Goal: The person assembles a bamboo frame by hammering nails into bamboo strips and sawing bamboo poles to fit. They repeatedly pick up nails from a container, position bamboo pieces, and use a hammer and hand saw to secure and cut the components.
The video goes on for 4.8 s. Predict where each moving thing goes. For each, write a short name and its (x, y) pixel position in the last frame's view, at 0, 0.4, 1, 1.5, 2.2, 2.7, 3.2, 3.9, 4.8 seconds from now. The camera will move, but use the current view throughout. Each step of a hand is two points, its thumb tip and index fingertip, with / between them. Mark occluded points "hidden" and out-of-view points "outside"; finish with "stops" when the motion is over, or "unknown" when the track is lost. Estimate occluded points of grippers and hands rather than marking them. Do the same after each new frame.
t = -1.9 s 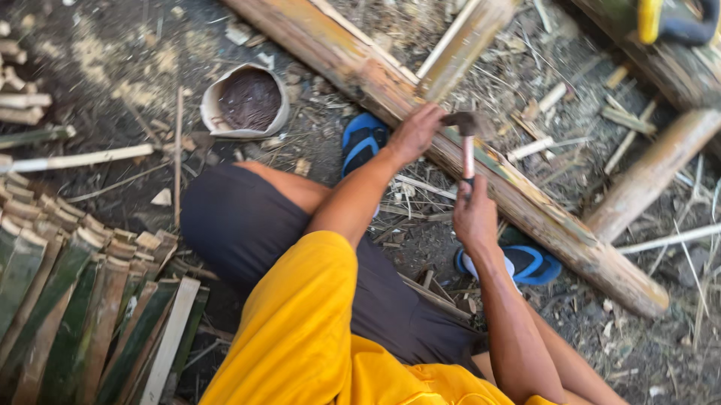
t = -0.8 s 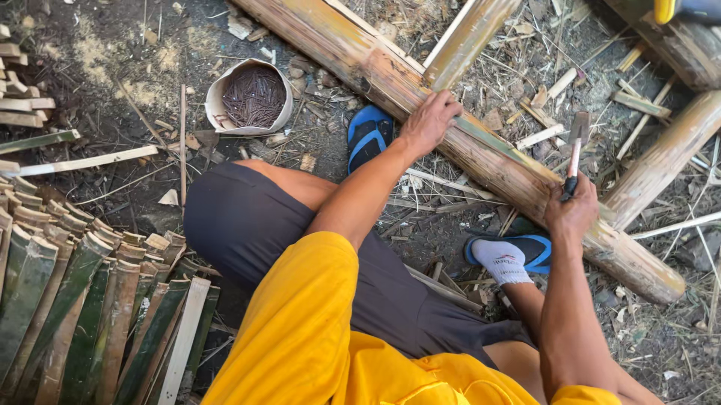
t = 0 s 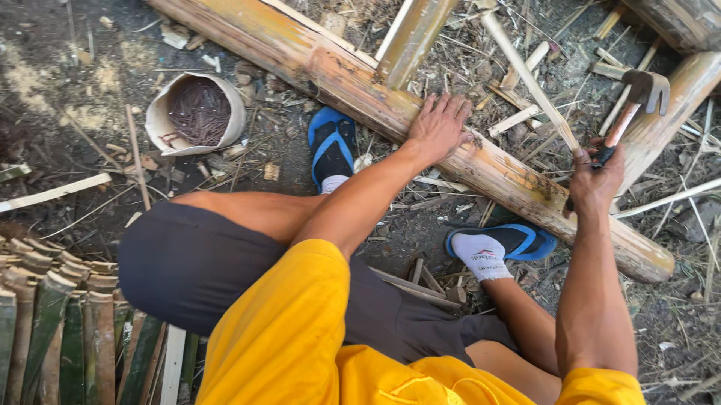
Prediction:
claw hammer: (620, 124) (587, 133) (546, 132) (628, 204) (526, 212) (446, 117) (539, 162) (555, 230) (550, 225)
short bamboo strip: (535, 88) (521, 139) (498, 149) (479, 146) (485, 150) (497, 160) (480, 146) (470, 150) (469, 148)
left hand: (470, 140)/(473, 106) (503, 161)/(522, 149) (488, 143)/(482, 139) (472, 141)/(473, 138) (471, 137)/(461, 133) (453, 148)/(458, 131) (461, 143)/(455, 136) (459, 133)/(447, 129) (457, 135)/(445, 133)
right hand: (576, 153)/(594, 145) (560, 165)/(576, 155) (529, 164)/(541, 152) (609, 216)/(602, 219) (517, 232)/(523, 231) (460, 140)/(471, 135) (527, 183)/(519, 186) (537, 240)/(535, 249) (529, 240)/(529, 245)

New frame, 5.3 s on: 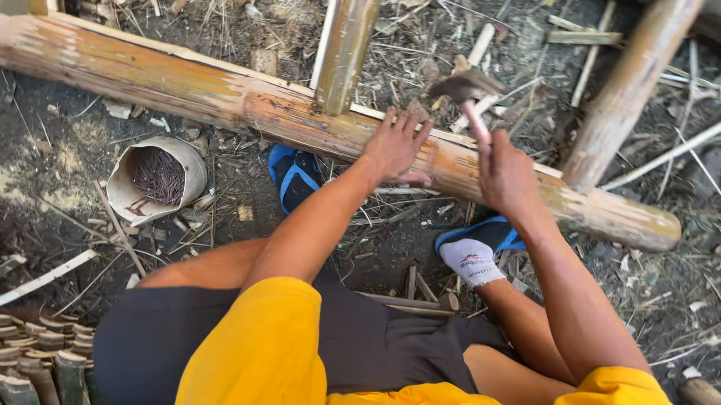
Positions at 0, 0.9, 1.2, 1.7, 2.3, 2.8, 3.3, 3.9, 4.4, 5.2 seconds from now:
claw hammer: (478, 124) (391, 112) (394, 111) (472, 34) (413, 91) (430, 47) (428, 51) (506, 54) (616, 111) (603, 115)
short bamboo strip: (453, 138) (474, 138) (480, 140) (442, 133) (438, 130) (437, 131) (437, 130) (437, 128) (439, 122) (445, 124)
left hand: (429, 182)/(426, 119) (428, 179)/(409, 130) (427, 182)/(406, 133) (427, 183)/(419, 122) (427, 181)/(418, 119) (425, 180)/(413, 119) (424, 181)/(412, 121) (418, 175)/(411, 115) (486, 186)/(480, 115) (476, 188)/(476, 120)
right hand: (481, 145)/(491, 144) (406, 127)/(412, 115) (409, 132)/(414, 113) (469, 44)/(470, 48) (423, 103)/(424, 100) (439, 61)/(436, 53) (430, 59)/(425, 40) (505, 72)/(513, 62) (623, 126)/(628, 121) (612, 127)/(612, 122)

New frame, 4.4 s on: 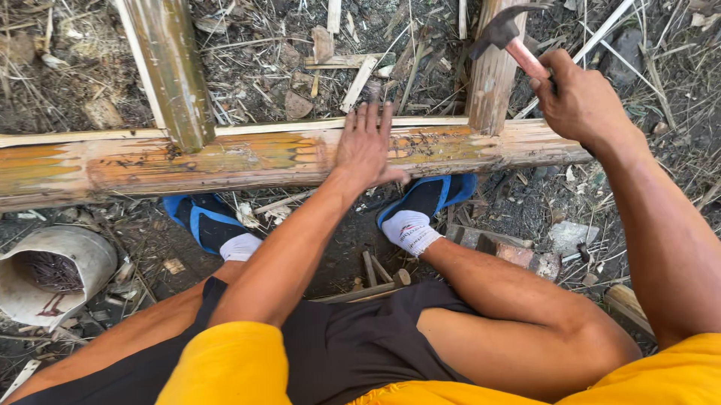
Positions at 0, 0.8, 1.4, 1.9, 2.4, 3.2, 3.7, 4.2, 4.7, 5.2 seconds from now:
claw hammer: (527, 61) (518, 64) (621, 0) (502, 99) (510, 65) outside (449, 87) (466, 58) (497, 12) (425, 47)
short bamboo strip: (338, 124) (347, 123) (341, 122) (342, 118) (342, 122) (355, 115) (360, 116) (358, 119) (359, 116) (367, 116)
left hand: (409, 179)/(383, 100) (401, 183)/(381, 108) (400, 184)/(380, 110) (399, 180)/(378, 106) (397, 180)/(377, 105) (399, 176)/(369, 103) (398, 174)/(369, 104) (397, 177)/(369, 105) (399, 175)/(372, 104) (364, 175)/(331, 101)
right hand: (536, 79)/(545, 67) (530, 79)/(531, 69) outside (511, 110)/(514, 98) (518, 80)/(521, 79) (492, 0)/outside (471, 43)/(481, 43) (466, 66)/(476, 73) (483, 27)/(486, 37) (430, 56)/(444, 57)

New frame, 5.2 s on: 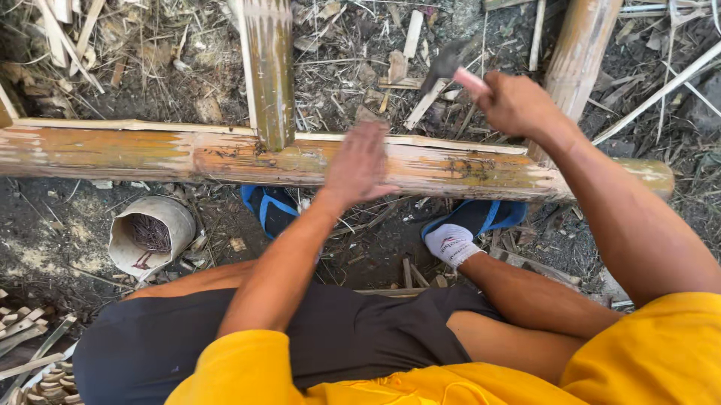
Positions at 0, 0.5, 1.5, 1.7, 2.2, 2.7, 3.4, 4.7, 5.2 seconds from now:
claw hammer: (473, 83) (430, 65) (431, 120) (486, 32) (507, 15) (433, 121) (436, 120) hidden hidden
short bamboo strip: (411, 141) (402, 143) (403, 151) (407, 150) (406, 144) (398, 149) (395, 142) hidden hidden
long bamboo strip: (30, 366) (30, 366) (30, 366) (30, 366) (30, 366) (30, 366) (30, 366) (83, 357) (95, 348)
left hand: (402, 194)/(380, 125) (374, 195)/(353, 135) (380, 200)/(358, 138) (381, 200)/(360, 138) (382, 196)/(361, 135) (379, 197)/(359, 132) (383, 190)/(361, 126) (167, 255)/(173, 254) (166, 249)/(166, 242)
right hand: (478, 92)/(491, 94) (435, 83)/(443, 80) (432, 131)/(438, 122) (475, 46)/(482, 53) (469, 44)/(471, 53) (433, 137)/(439, 126) (431, 142)/(442, 141) (273, 131)/(269, 113) (238, 135)/(234, 124)

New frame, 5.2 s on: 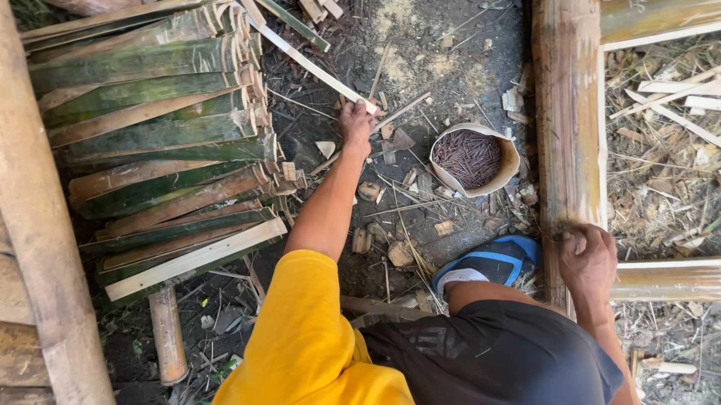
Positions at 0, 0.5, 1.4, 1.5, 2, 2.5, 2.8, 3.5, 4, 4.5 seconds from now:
long bamboo strip: (284, 47) (326, 46) (567, 149) (620, 160) outside outside outside (703, 289) outside (671, 262)
left hand: (364, 101)/(366, 97) (454, 112)/(453, 113) (590, 226)/(599, 217) (614, 229)/(616, 226) outside outside outside outside outside (704, 284)/outside
right hand: (572, 236)/(574, 228) (553, 192)/(552, 183) (683, 322)/(707, 313) (674, 342)/(698, 331) (634, 366)/(650, 350) (677, 367)/(720, 381) outside outside outside outside

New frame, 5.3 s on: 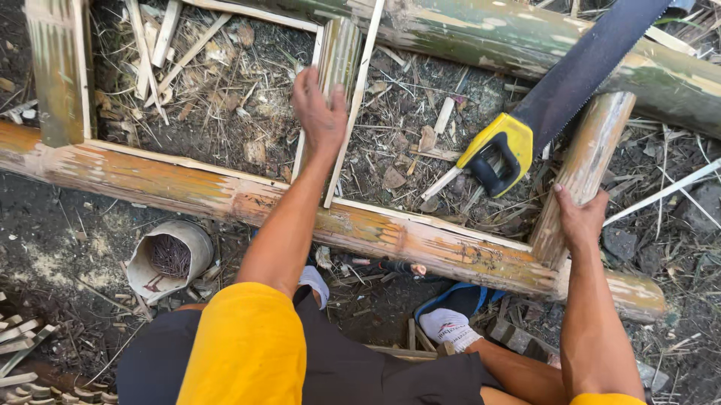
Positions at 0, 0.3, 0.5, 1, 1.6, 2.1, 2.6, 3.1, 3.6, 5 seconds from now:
long bamboo strip: (366, 62) (385, 38) (378, 48) (382, 47) (367, 8) outside outside outside outside outside
yellow-handled hand saw: (546, 107) (557, 102) (556, 101) (573, 92) outside outside outside outside (493, 45) (444, 102)
left hand: (338, 86)/(310, 65) (391, 49)/(374, 19) (386, 41)/(383, 32) (385, 46)/(381, 34) (368, 36)/(355, 33) (366, 21)/(358, 34) (360, 21)/(355, 37) (366, 19)/(364, 37) (386, 12)/(377, 35) (385, 15)/(374, 45)
right hand: (559, 185)/(591, 185) (496, 159)/(516, 145) (482, 162)/(507, 148) (484, 146)/(499, 135) (485, 19)/outside (481, 11)/outside (477, 14)/outside (479, 23)/outside (502, 132)/(507, 124) (470, 157)/(472, 148)

